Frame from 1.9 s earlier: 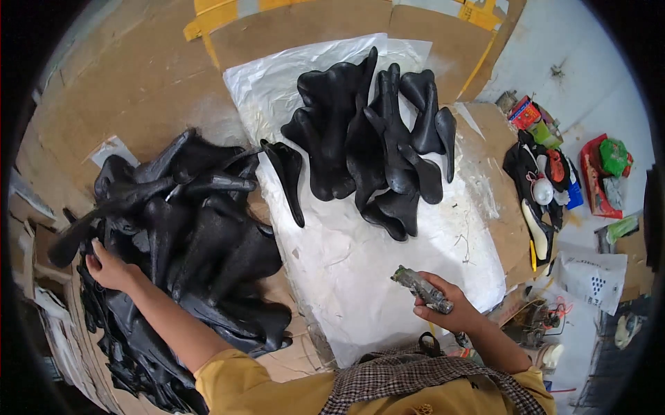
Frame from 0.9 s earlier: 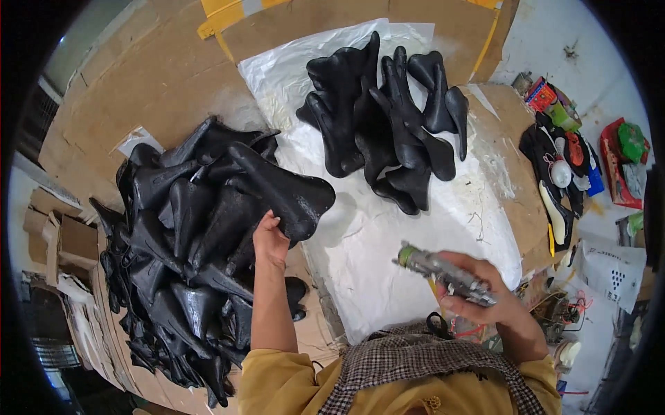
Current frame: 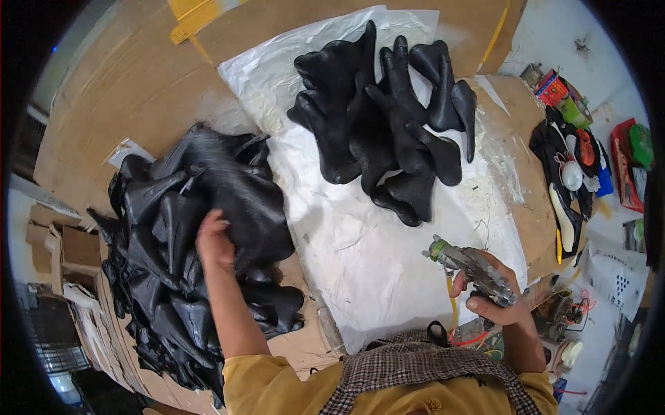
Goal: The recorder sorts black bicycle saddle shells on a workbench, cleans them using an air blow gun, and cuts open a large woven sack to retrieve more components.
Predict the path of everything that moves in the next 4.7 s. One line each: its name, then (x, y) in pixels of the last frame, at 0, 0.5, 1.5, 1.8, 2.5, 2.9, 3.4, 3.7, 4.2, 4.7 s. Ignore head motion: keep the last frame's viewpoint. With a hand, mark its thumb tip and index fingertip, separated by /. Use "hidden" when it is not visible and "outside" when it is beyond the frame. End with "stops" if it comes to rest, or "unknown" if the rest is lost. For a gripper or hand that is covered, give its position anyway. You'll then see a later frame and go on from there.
metal air blow gun with green nozzle: (473, 270) (453, 271) (592, 290) (562, 282) (511, 225) (513, 225) (574, 276) (589, 279) (591, 276) (591, 262)
black saddle shell: (327, 140) (318, 139) (290, 157) (290, 157) (290, 157) (300, 170) (428, 213) (461, 235) (441, 238) (445, 243)
black saddle shell: hidden hidden (456, 227) (471, 225) stops
left hand: (219, 224)/(220, 211) (297, 117)/(290, 99) (431, 199)/(424, 188) (360, 172)/(354, 170) (292, 166)/(307, 167) (282, 187)/(285, 185) (424, 252)/(417, 230) (454, 266)/(451, 251) (430, 277)/(428, 251) (435, 271)/(434, 249)
right hand: (465, 304)/(464, 252) (448, 300)/(447, 260) (583, 310)/(591, 274) (559, 301)/(558, 271) (513, 243)/(504, 216) (515, 248)/(506, 215) (574, 296)/(570, 265) (587, 300)/(586, 268) (587, 296)/(584, 268) (590, 282)/(586, 250)

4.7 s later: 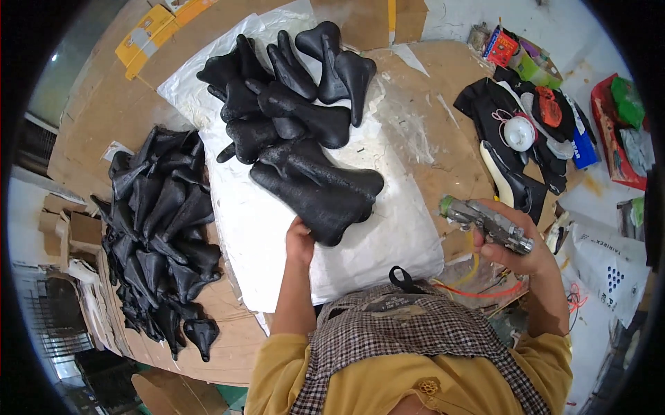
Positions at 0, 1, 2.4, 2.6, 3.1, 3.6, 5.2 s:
metal air blow gun with green nozzle: (486, 223) (492, 207) (495, 167) (492, 156) (473, 130) (462, 147) (464, 82)
black saddle shell: (317, 203) (294, 181) hidden hidden hidden hidden hidden
black saddle shell: (314, 117) (314, 117) (317, 112) (349, 101) (294, 119) hidden hidden
black saddle shell: (356, 80) (356, 80) (356, 80) (356, 80) (356, 80) (335, 73) hidden
left hand: (310, 230)/(314, 211) (285, 204)/(288, 190) (317, 118)/(316, 108) (331, 95)/(333, 91) (292, 127)/(278, 111) (324, 73)/(323, 63) (240, 101)/(242, 96)
right hand: (485, 255)/(476, 205) (486, 231)/(478, 197) (487, 181)/(486, 161) (486, 170)/(484, 148) (467, 146)/(467, 123) (456, 163)/(458, 141) (449, 98)/(452, 81)

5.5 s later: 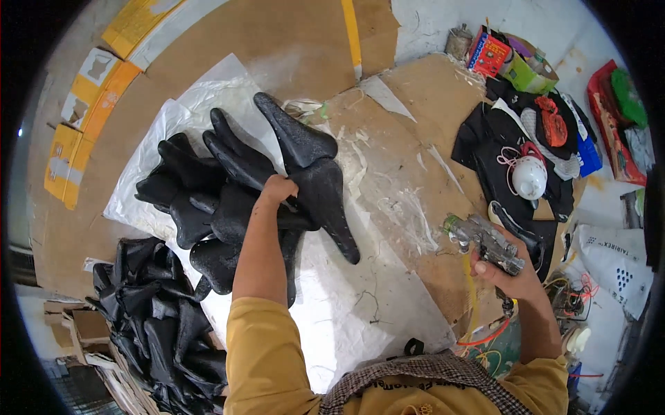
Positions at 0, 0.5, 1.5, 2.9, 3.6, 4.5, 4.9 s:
metal air blow gun with green nozzle: (484, 243) (500, 265) (468, 262) (464, 287) (436, 352) (443, 333) (354, 335)
black saddle shell: (299, 137) (299, 137) (101, 157) hidden hidden hidden hidden
black saddle shell: (323, 199) (267, 165) hidden hidden hidden hidden hidden
black saddle shell: hidden (287, 234) (287, 234) (225, 276) hidden hidden hidden
black saddle shell: hidden hidden hidden hidden (187, 289) (106, 355) hidden
left hand: (282, 193)/(281, 182) (222, 168)/(216, 163) (77, 224)/(87, 198) (198, 246)/(197, 231) (151, 373)/(156, 352) (123, 352)/(124, 322) (160, 258)/(163, 251)
right hand: (478, 270)/(476, 228) (498, 297)/(489, 241) (463, 290)/(462, 247) (463, 321)/(454, 268) (439, 378)/(422, 337) (437, 361)/(432, 322) (353, 360)/(348, 320)

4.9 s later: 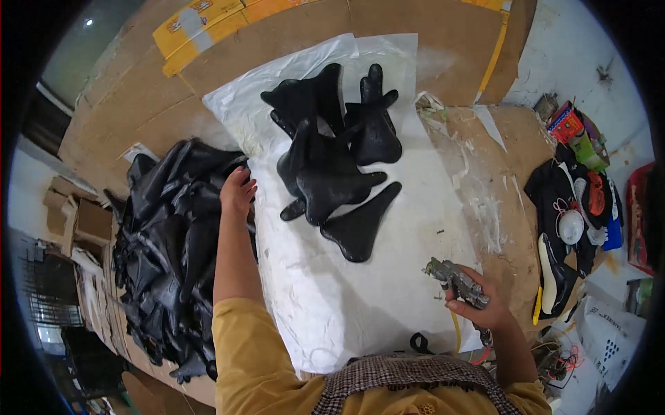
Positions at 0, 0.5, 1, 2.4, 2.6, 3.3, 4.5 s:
metal air blow gun with green nozzle: (457, 282) (434, 255) (452, 339) (506, 333) (515, 359) (494, 340) (501, 365)
black saddle shell: (359, 228) (359, 228) (359, 228) (359, 228) (359, 228) (359, 228) (375, 260)
black saddle shell: (297, 161) (277, 175) (260, 264) hidden hidden hidden hidden
black saddle shell: (335, 189) (335, 189) (335, 189) (313, 199) (317, 219) (153, 250) hidden
left hand: (239, 171)/(241, 168) (261, 185)/(263, 172) (248, 276)/(248, 259) (268, 212)/(265, 207) (277, 226)/(275, 219) (205, 237)/(219, 226) (350, 272)/(359, 257)
right hand: (451, 305)/(452, 270) (429, 278)/(431, 244) (451, 369)/(442, 324) (498, 361)/(502, 317) (500, 387)/(511, 344) (486, 364)/(496, 323) (487, 387)/(500, 351)

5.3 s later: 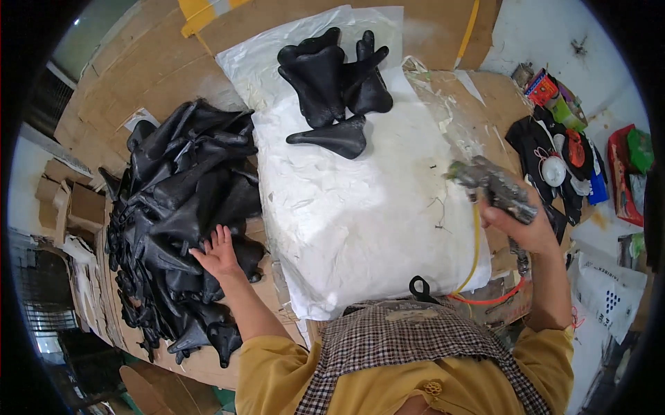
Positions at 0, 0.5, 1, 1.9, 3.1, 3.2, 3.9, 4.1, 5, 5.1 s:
metal air blow gun with green nozzle: (494, 188) (502, 180) (472, 173) (494, 170) (478, 166) (492, 141) (466, 177) (459, 178) (459, 173) (455, 168)
black saddle shell: (359, 71) (359, 71) (359, 71) (334, 120) hidden hidden hidden hidden hidden hidden
black saddle shell: (372, 91) (372, 91) (372, 91) (372, 91) (352, 81) (324, 79) hidden hidden hidden hidden
black saddle shell: (317, 78) (317, 78) (317, 78) (317, 78) (317, 78) (317, 78) (317, 78) (317, 78) (334, 74) (338, 72)
left hand: (190, 250)/(206, 234) (346, 161)/(353, 159) (168, 171)/(179, 148) (310, 126)/(313, 117) (357, 88)/(352, 80) (320, 87)/(317, 78) (372, 67)/(367, 62) (369, 77)/(363, 66) (309, 85)/(305, 71) (310, 79)/(301, 67)
right hand: (487, 216)/(483, 179) (493, 205)/(493, 169) (469, 190)/(467, 166) (486, 197)/(484, 155) (474, 180)/(475, 160) (486, 154)/(488, 133) (461, 187)/(461, 171) (455, 192)/(454, 171) (453, 191)/(456, 163) (449, 185)/(451, 159)

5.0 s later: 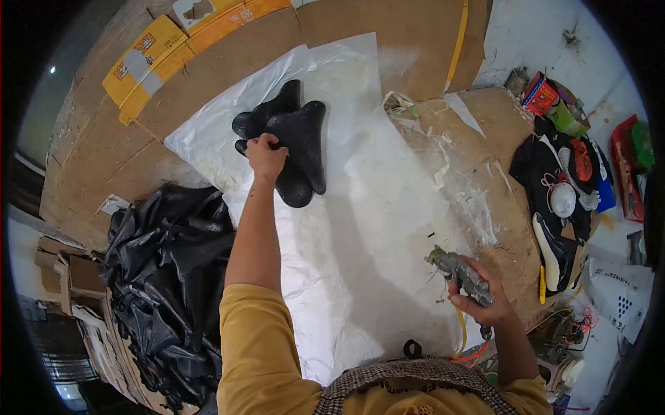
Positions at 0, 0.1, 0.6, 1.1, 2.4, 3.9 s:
metal air blow gun with green nozzle: (460, 275) (456, 268) (453, 265) (484, 253) (456, 274) (468, 237)
black saddle shell: (303, 137) (307, 135) (347, 154) (347, 155) hidden hidden
black saddle shell: (270, 109) (270, 109) (270, 109) (270, 109) (287, 110) hidden
black saddle shell: (289, 184) (289, 184) (289, 184) (289, 184) (289, 184) (199, 212)
left hand: (277, 154)/(269, 137) (277, 147)/(264, 133) (358, 181)/(354, 160) (357, 171)/(355, 167) (247, 130)/(246, 119) (196, 228)/(191, 219)
right hand: (453, 300)/(457, 261) (449, 294)/(451, 254) (445, 290)/(447, 253) (470, 289)/(477, 235) (449, 302)/(450, 259) (454, 274)/(462, 212)

